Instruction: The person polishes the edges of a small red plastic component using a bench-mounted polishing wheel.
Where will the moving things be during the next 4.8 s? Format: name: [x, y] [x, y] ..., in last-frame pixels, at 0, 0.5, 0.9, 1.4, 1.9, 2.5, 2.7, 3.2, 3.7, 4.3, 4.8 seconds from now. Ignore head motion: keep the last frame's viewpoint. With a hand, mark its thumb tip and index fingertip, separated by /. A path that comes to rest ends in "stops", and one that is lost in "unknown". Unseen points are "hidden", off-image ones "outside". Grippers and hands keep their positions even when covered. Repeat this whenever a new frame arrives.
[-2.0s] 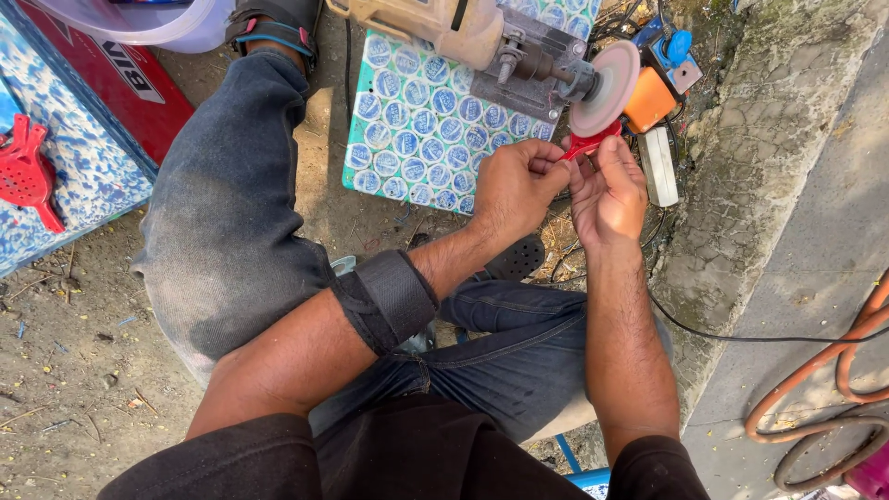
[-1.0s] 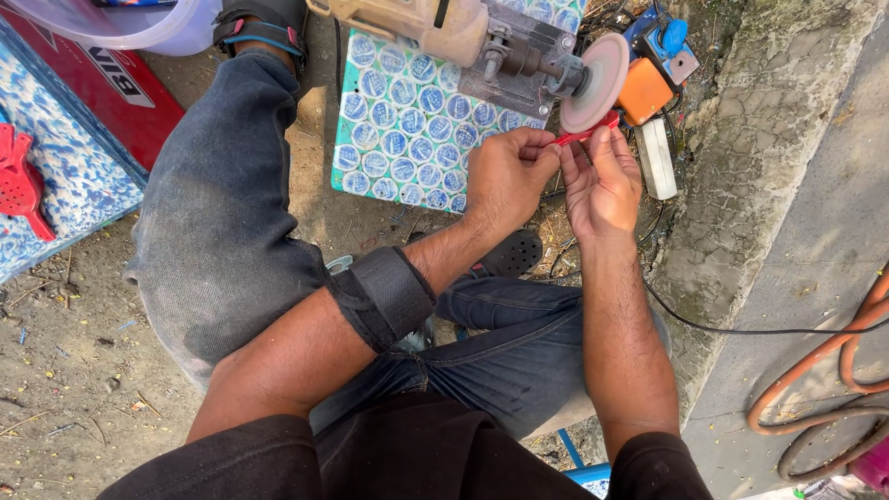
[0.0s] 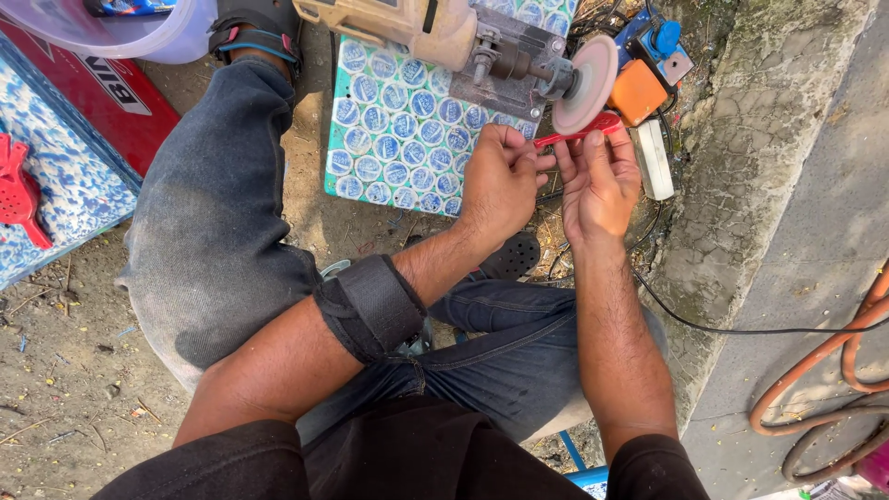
red perforated plastic paddle piece: [586, 129] [648, 142] [624, 147] [586, 140] [569, 143] [572, 140] [567, 142] [556, 141] [554, 140] [553, 142] [587, 156]
left hand: [532, 153]/[526, 143] [570, 171]/[554, 150] [592, 190]/[583, 174] [569, 178]/[569, 167] [561, 180]/[559, 172] [562, 173]/[561, 165] [558, 174]/[556, 165] [551, 171]/[547, 163] [549, 170]/[544, 164] [546, 173]/[540, 167] [575, 199]/[565, 191]
right hand: [602, 134]/[601, 119] [671, 160]/[669, 108] [651, 166]/[633, 115] [611, 143]/[590, 121] [597, 144]/[570, 130] [600, 139]/[573, 124] [593, 141]/[565, 132] [583, 138]/[558, 138] [578, 139]/[559, 142] [575, 141]/[554, 144] [617, 162]/[577, 145]

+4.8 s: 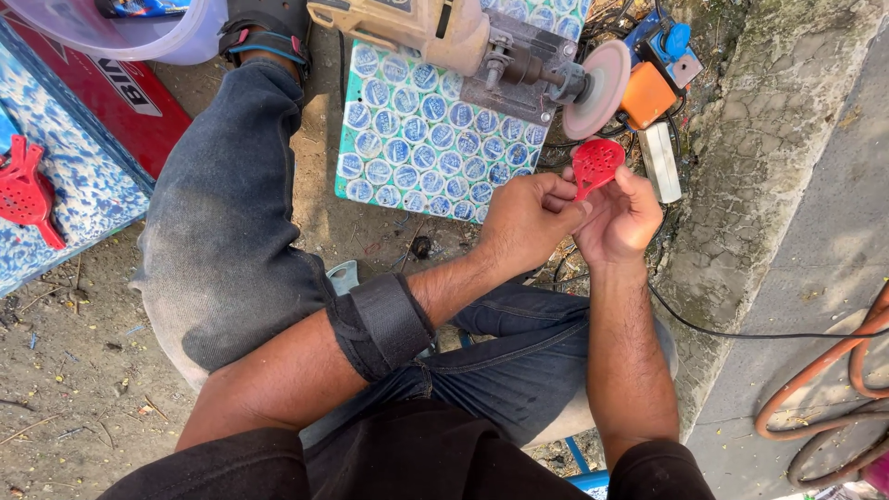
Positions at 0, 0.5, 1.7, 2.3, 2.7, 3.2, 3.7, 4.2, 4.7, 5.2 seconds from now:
red perforated plastic paddle piece: [596, 164] [606, 175] [585, 164] [600, 139] stops
left hand: [583, 208]/[573, 199] [582, 185]/[572, 163] [558, 164]/[556, 158] [568, 164]/[575, 142] [565, 161]/[576, 139] [557, 166]/[569, 141] [565, 161]/[578, 136] [559, 167]/[570, 136] stops
right hand: [627, 170]/[586, 152] [643, 173]/[599, 148] [576, 183]/[607, 136] [593, 148]/[620, 112] [586, 138]/[612, 103] [583, 142]/[606, 120] [592, 143]/[616, 128] stops

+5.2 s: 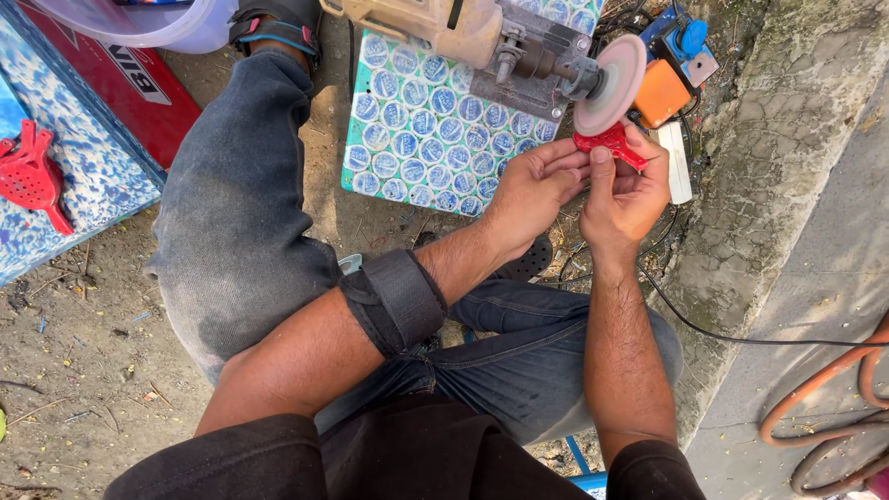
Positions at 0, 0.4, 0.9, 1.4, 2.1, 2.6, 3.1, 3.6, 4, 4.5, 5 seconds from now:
left hand: [576, 172]/[589, 139] [572, 175]/[584, 143] [568, 183]/[578, 149] [577, 177]/[590, 143] [578, 174]/[589, 135] [583, 171]/[595, 133] [575, 170]/[584, 133] [584, 170]/[595, 132] [584, 172]/[596, 130] [571, 180]/[581, 143] [566, 187]/[573, 154]
right hand: [601, 148]/[626, 131] [601, 148]/[622, 128] [609, 148]/[618, 120] [619, 146]/[630, 122] [613, 142]/[625, 123] [617, 143]/[636, 127] [609, 139]/[623, 119] [617, 142]/[631, 127] [615, 142]/[629, 128] [613, 146]/[624, 124] [617, 149]/[620, 122]

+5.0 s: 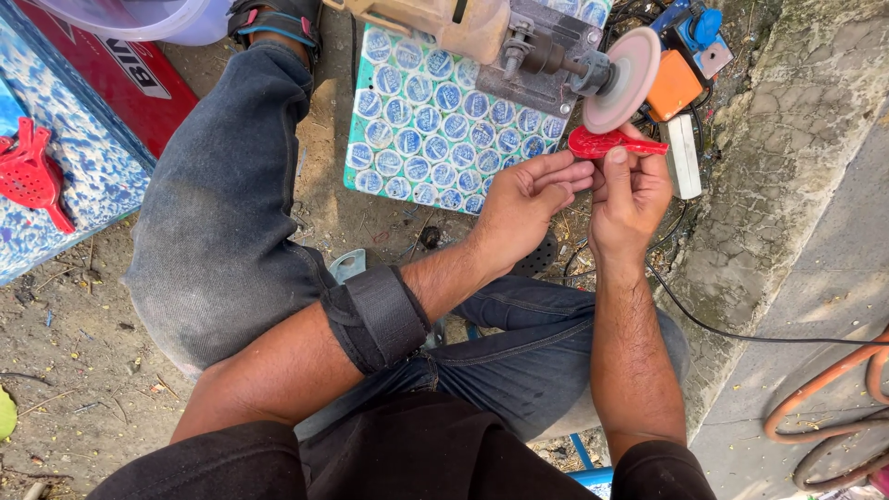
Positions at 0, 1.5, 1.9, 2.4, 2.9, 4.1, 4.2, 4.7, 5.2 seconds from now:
left hand: [566, 186]/[575, 152] [576, 162]/[580, 149] [576, 158]/[580, 147] [575, 154]/[578, 145] [575, 153]/[582, 137] [576, 168]/[583, 127] [569, 170]/[574, 131] [570, 183]/[565, 146] [576, 185]/[573, 149]
right hand: [619, 148]/[623, 119] [626, 147]/[632, 127] [632, 150]/[639, 130] [631, 145]/[637, 129] [628, 141]/[636, 123] [620, 137]/[627, 125] [617, 135]/[621, 124] [627, 132]/[620, 126] [634, 129]/[623, 123]

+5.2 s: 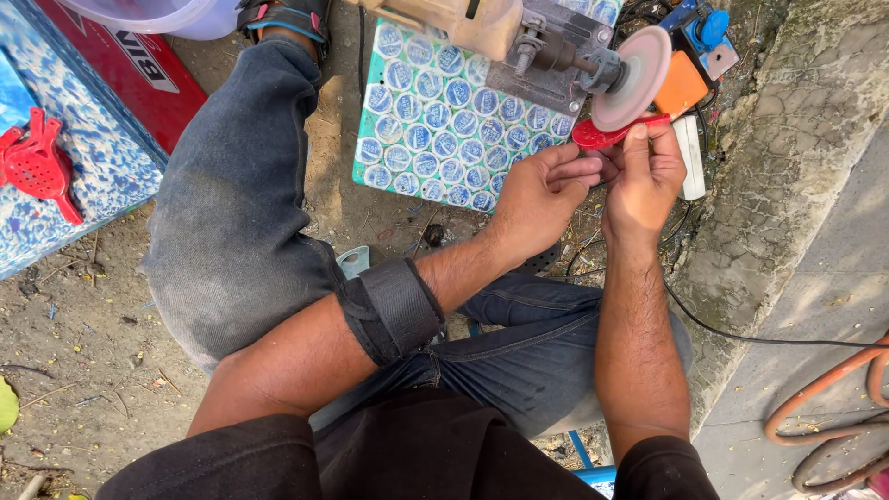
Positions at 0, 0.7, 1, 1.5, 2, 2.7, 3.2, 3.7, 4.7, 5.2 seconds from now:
red perforated plastic paddle piece: [611, 132] [633, 129] [620, 132] [609, 133] [607, 136] [615, 139] [615, 137] [620, 138] [624, 164] [623, 162]
left hand: [584, 180]/[581, 145] [601, 173]/[603, 133] [589, 183]/[587, 139] [581, 188]/[577, 145] [582, 181]/[576, 151] [592, 189]/[584, 155] [589, 183]/[580, 147] [594, 187]/[585, 149] [595, 174]/[596, 149] [597, 166]/[597, 155]
right hand: [643, 125]/[632, 118] [662, 127]/[654, 119] [651, 128]/[640, 121] [641, 128]/[629, 123] [639, 132]/[628, 126] [650, 141]/[643, 131] [647, 137]/[639, 130] [654, 140]/[646, 132] [669, 154]/[654, 136] [662, 152]/[656, 120]

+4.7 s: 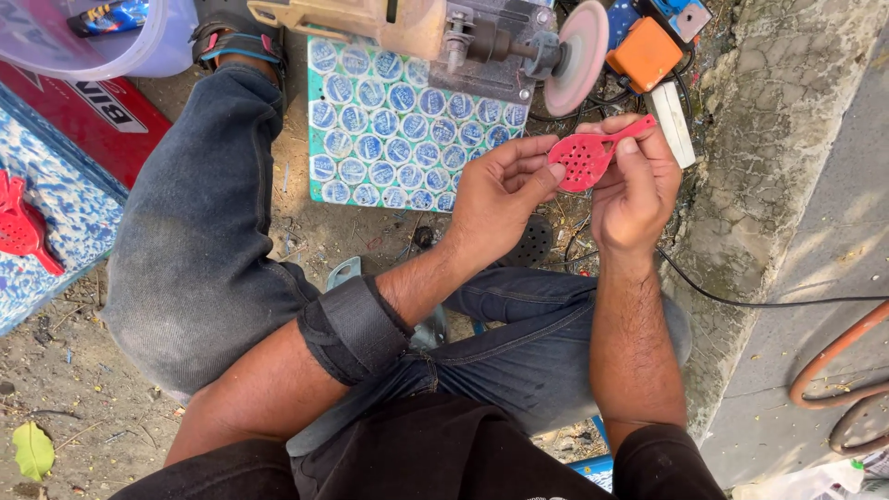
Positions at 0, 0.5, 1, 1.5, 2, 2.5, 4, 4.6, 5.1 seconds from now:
red perforated plastic paddle piece: [588, 156] [586, 154] [571, 126] [560, 130] [565, 126] [570, 131] [574, 127] [566, 126] [567, 125]
left hand: [558, 170]/[558, 143] [560, 162]/[560, 149] [546, 137]/[550, 125] [538, 138]/[546, 132] [541, 133]/[550, 129] [548, 139]/[556, 132] [549, 132]/[556, 128] [542, 130]/[548, 125] [543, 130]/[548, 126]
right hand: [630, 141]/[613, 124] [624, 140]/[615, 107] [575, 159]/[605, 89] [567, 149]/[578, 97] [579, 138]/[578, 97] [590, 144]/[583, 104] [591, 137]/[590, 98] [583, 135]/[583, 96] [582, 135]/[584, 95]

